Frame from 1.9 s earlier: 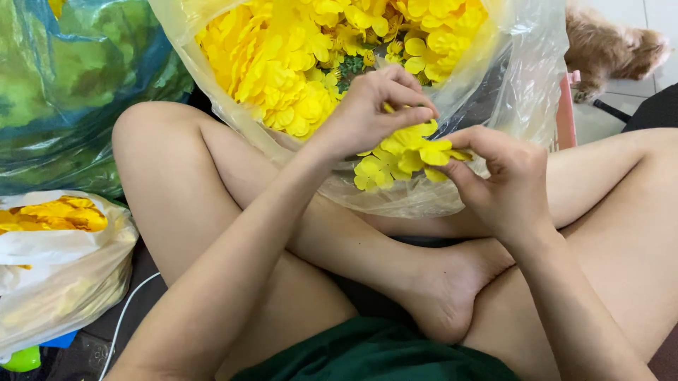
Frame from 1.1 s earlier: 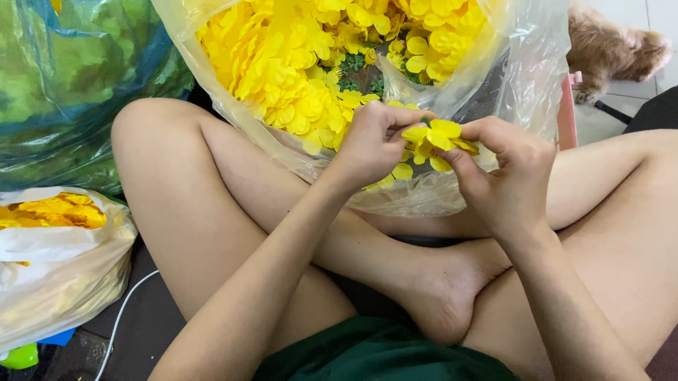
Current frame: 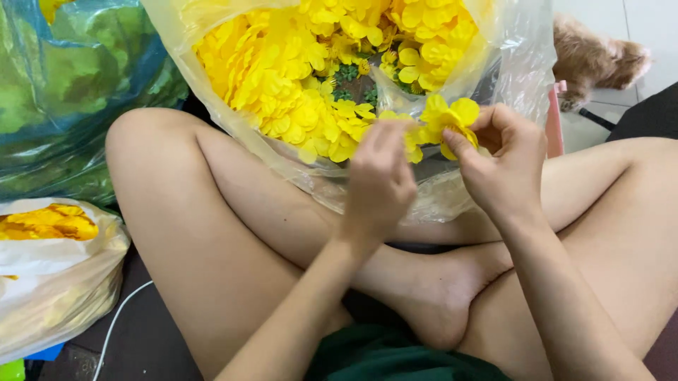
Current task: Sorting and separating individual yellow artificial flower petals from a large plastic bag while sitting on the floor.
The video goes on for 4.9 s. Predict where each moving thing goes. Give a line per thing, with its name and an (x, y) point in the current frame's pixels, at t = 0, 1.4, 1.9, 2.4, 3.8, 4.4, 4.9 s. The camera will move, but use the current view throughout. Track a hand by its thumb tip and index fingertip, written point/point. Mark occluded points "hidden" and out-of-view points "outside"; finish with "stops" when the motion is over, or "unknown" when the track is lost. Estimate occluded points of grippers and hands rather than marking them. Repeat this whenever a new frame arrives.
yellow artificial flower: (449, 123) (436, 157) (434, 115) (428, 132) (421, 126) (410, 104) (420, 125)
left hand: (393, 153)/(417, 123) (425, 156)/(414, 171) (432, 115)/(426, 114) (420, 130)/(405, 143) (420, 126)/(413, 132) (387, 88)/(398, 115) (391, 121)/(391, 124)
right hand: (446, 131)/(469, 135) (443, 167)/(439, 147) (445, 105)/(443, 109) (444, 140)/(436, 133) (417, 137)/(426, 126) (391, 135)/(405, 102) (409, 124)/(405, 114)

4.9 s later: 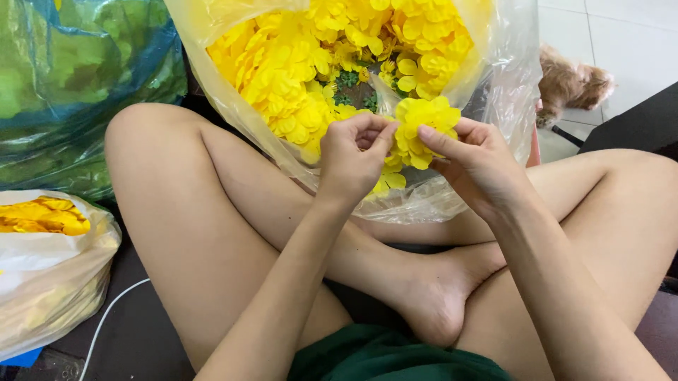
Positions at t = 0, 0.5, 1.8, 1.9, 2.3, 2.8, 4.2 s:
yellow artificial flower: (426, 129) (536, 117) hidden hidden hidden hidden hidden
yellow artificial flower: hidden hidden (414, 102) (424, 107) (420, 119) (408, 143) (412, 158)
left hand: (396, 126)/(396, 129) (376, 137)/(379, 145) (323, 81)/(328, 70) (323, 88)/(330, 80) (394, 74)/(392, 73) (374, 110)/(370, 108) (402, 145)/(404, 145)
right hand: (417, 127)/(411, 119) (527, 120)/(538, 112) (417, 102)/(429, 97) (426, 111)/(439, 85) (418, 130)/(424, 114) (401, 148)/(410, 141) (412, 158)/(422, 158)

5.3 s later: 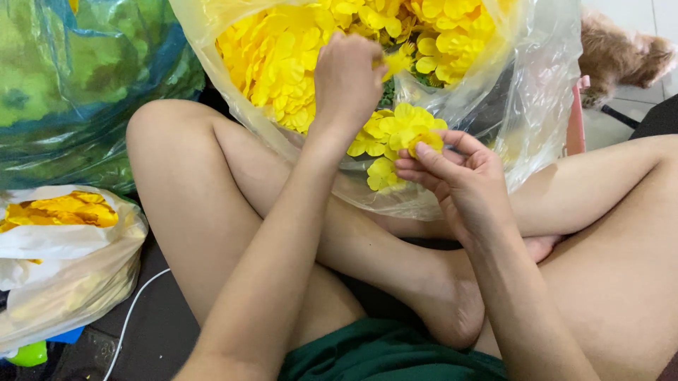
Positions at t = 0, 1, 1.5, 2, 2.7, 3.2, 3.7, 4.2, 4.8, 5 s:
yellow artificial flower: (426, 144) (429, 137) (419, 136) (421, 132) (448, 136) (463, 133) (463, 148) (429, 128) (418, 130) (420, 135)
yellow fabric petal layer: (394, 64) (382, 111) (418, 102) (423, 124) hidden hidden hidden hidden hidden hidden
left hand: (387, 68)/(381, 69) (398, 110)/(395, 105) (405, 107)/(407, 103) (408, 118)/(416, 108) (420, 124)/(414, 112) (417, 173)/(407, 115) (402, 114)/(402, 106) (410, 119)/(413, 117) (402, 118)/(411, 114) (402, 119)/(414, 118)
right hand: (419, 150)/(433, 140) (433, 144)/(435, 138) (418, 146)/(428, 136) (421, 144)/(428, 135) (429, 137)/(443, 127) (453, 130)/(461, 126) (445, 150)/(451, 134) (441, 156)/(436, 136) (416, 145)/(424, 132) (413, 142)/(428, 129)

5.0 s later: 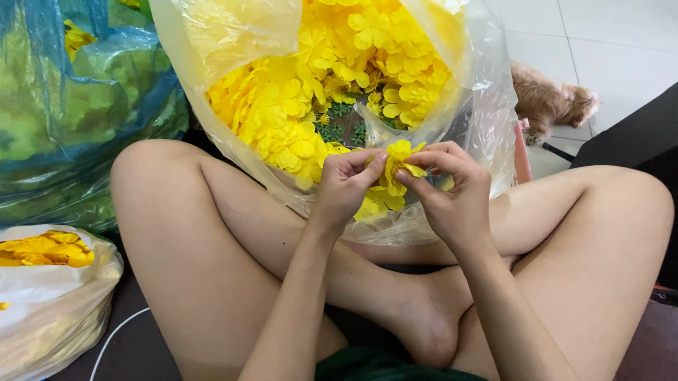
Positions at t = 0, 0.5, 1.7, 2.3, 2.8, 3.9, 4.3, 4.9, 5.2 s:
yellow artificial flower: (400, 166) (406, 156) (468, 147) (432, 158) (420, 163) (404, 176) (407, 174) (415, 178) (416, 157)
left hand: (384, 154)/(394, 152) (386, 154)/(397, 146) (365, 141)/(364, 125) (358, 128)/(358, 130) (366, 142)/(357, 140) (394, 153)/(410, 137) (396, 157)/(414, 140) (398, 172)/(416, 157) (384, 148)/(382, 123)
right hand: (396, 172)/(408, 162) (400, 159)/(418, 141) (460, 149)/(472, 138) (432, 163)/(440, 152) (422, 171)/(429, 157) (421, 173)/(409, 171) (424, 171)/(414, 167) (426, 176)/(425, 167) (420, 159)/(431, 150)

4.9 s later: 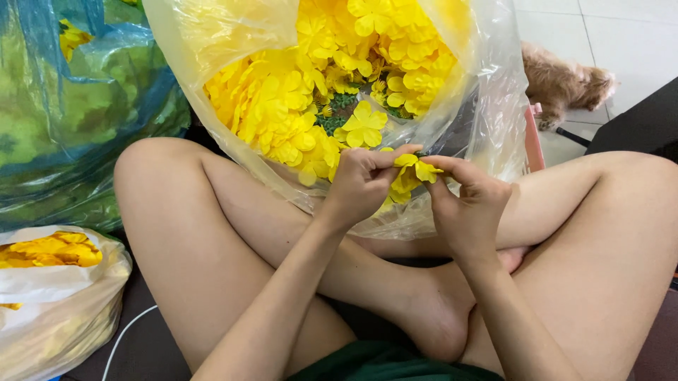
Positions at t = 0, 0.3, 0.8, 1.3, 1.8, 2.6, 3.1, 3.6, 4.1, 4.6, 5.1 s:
yellow artificial flower: (415, 171) (416, 150) (421, 148) (427, 161) (427, 156) (422, 151) (420, 161) (406, 164) stops
left hand: (399, 166)/(417, 150) (382, 141)/(381, 115) (409, 162)/(407, 147) (418, 169)/(417, 157) (411, 162)/(413, 157) (416, 159)/(419, 166) (418, 163)/(414, 177) (404, 171)/(408, 183) (395, 184)/(403, 175) (401, 169)/(406, 189) (410, 172)/(400, 190)
right hand: (428, 170)/(425, 160) (421, 151)/(432, 142) (423, 152)/(430, 141) (433, 164)/(434, 149) (438, 159)/(437, 156) (433, 138)/(433, 133) (427, 171)/(426, 160) (419, 165)/(420, 154) (433, 170)/(426, 172) (411, 174)/(407, 158) (425, 167)/(419, 169)

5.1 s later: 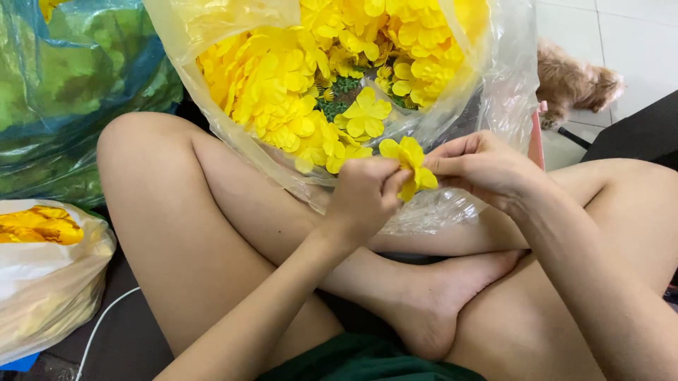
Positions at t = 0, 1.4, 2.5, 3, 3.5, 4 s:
yellow artificial flower: (409, 166) (433, 161) hidden hidden hidden hidden
small yellow flower center: hidden hidden hidden (378, 90) (436, 173) (430, 172)
left hand: (412, 170)/(399, 189) (406, 161)/(405, 166) (366, 177)/(358, 204) (381, 166)/(364, 196) (384, 130)/(377, 137) (320, 46)/(335, 27)
right hand: (427, 166)/(421, 167) (424, 164)/(417, 149) (335, 98)/(347, 94) (370, 99)/(377, 99) (429, 181)/(436, 180) (426, 180)/(431, 178)

